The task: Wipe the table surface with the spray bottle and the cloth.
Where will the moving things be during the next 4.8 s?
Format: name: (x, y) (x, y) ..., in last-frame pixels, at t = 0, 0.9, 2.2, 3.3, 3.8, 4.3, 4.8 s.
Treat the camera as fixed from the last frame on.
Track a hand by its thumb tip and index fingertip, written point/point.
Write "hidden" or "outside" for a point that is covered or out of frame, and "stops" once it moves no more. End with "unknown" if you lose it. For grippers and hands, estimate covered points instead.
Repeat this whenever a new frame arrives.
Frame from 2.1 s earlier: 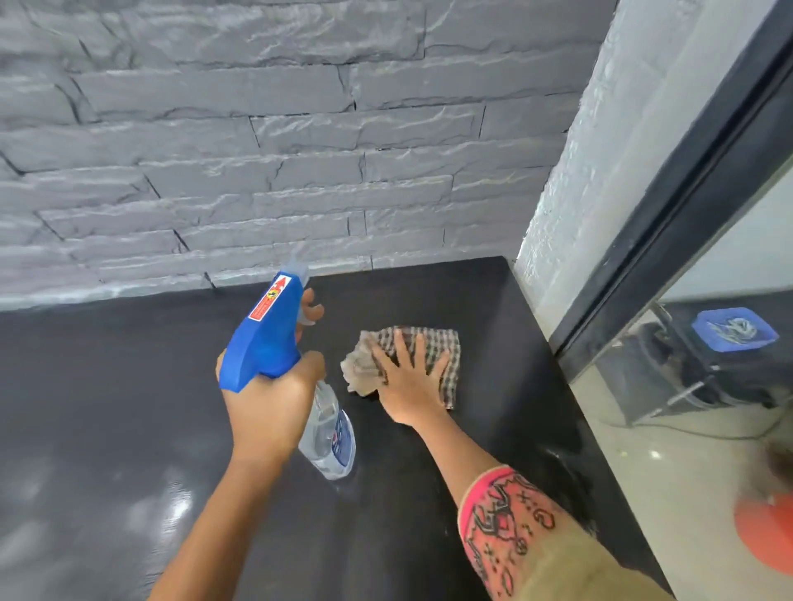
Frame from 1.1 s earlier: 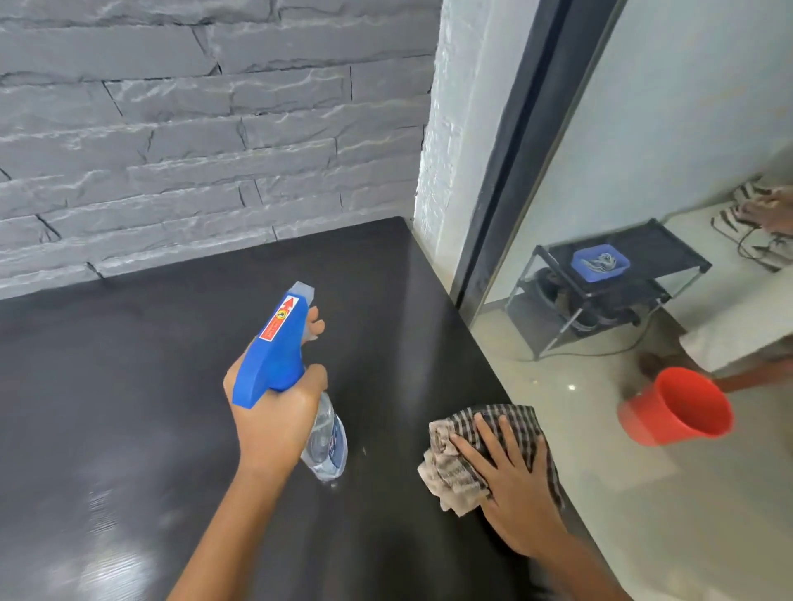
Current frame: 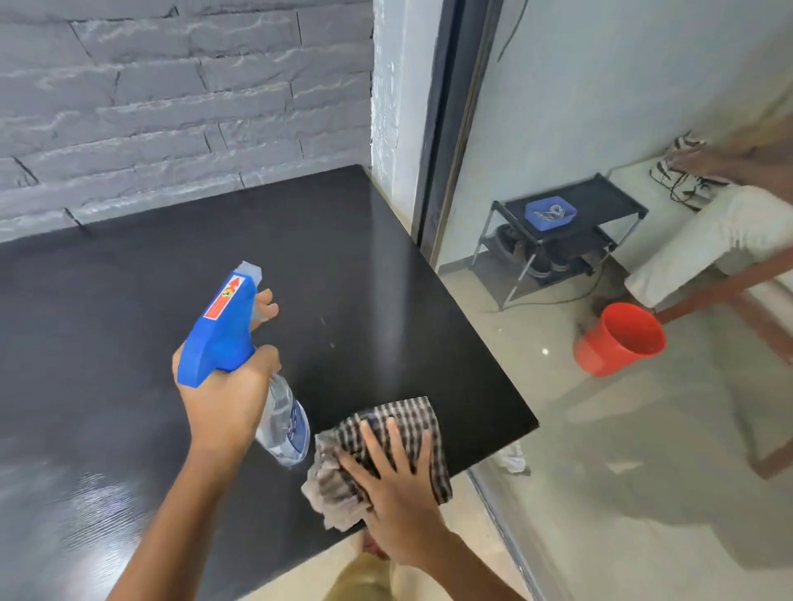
spray bottle with blue trigger head: (254, 372) (82, 454) outside outside outside hidden hidden
checkered cloth: (377, 460) (345, 454) (231, 510) outside outside outside outside
left hand: (270, 352)/(273, 311) (92, 432)/(84, 374) outside outside outside unknown
right hand: (362, 525)/(350, 456) (355, 514)/(310, 461) (181, 591)/(182, 517) outside outside outside outside

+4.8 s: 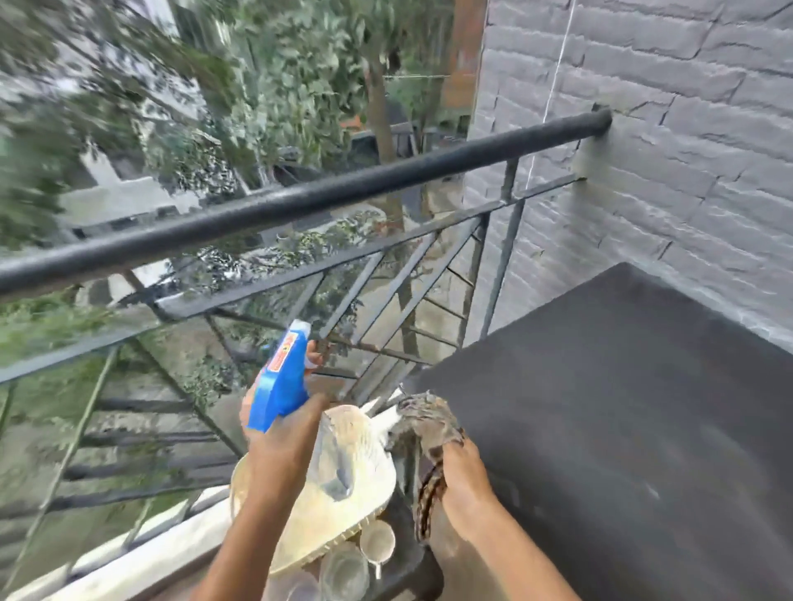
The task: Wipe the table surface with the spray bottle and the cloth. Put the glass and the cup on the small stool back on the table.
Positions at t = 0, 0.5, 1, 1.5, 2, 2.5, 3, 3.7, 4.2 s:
spray bottle with blue trigger head: (306, 419) (255, 442) (265, 465) (270, 471) (276, 481) stops
checkered cloth: (429, 449) (356, 474) (341, 496) (332, 486) stops
clear patterned glass: (294, 587) (294, 587) (294, 587) (294, 587) (294, 587) outside outside (403, 281) outside
clear patterned glass: (343, 574) (343, 574) (343, 574) (343, 574) (343, 574) (335, 579) (347, 546) (555, 282) outside
left hand: (325, 393)/(312, 387) (282, 415)/(269, 408) (284, 438)/(268, 436) (288, 475)/(252, 451) (296, 591)/(253, 578) outside/(266, 597) outside/(233, 599) (464, 304)/(369, 232) outside
right hand: (432, 442)/(425, 426) (347, 441)/(340, 435) (310, 489)/(327, 455) (337, 451)/(332, 440) (335, 580)/(352, 545) outside/(347, 548) (328, 594)/(357, 505) (495, 296)/(608, 225) outside

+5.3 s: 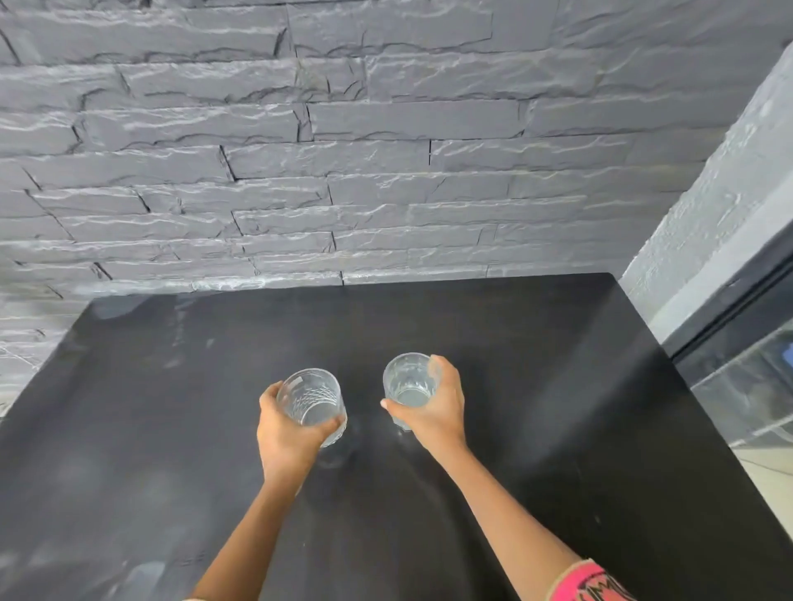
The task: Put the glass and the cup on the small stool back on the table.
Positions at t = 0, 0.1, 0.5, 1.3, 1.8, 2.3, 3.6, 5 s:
small white cup: outside outside outside outside outside outside outside (368, 481)
left hand: (343, 414)/(286, 384) (344, 414)/(287, 384) (344, 445)/(260, 394) outside outside outside outside (330, 542)/(342, 467)
right hand: (385, 404)/(425, 360) (383, 406)/(424, 359) (375, 419)/(438, 361) outside outside outside outside (342, 506)/(390, 455)

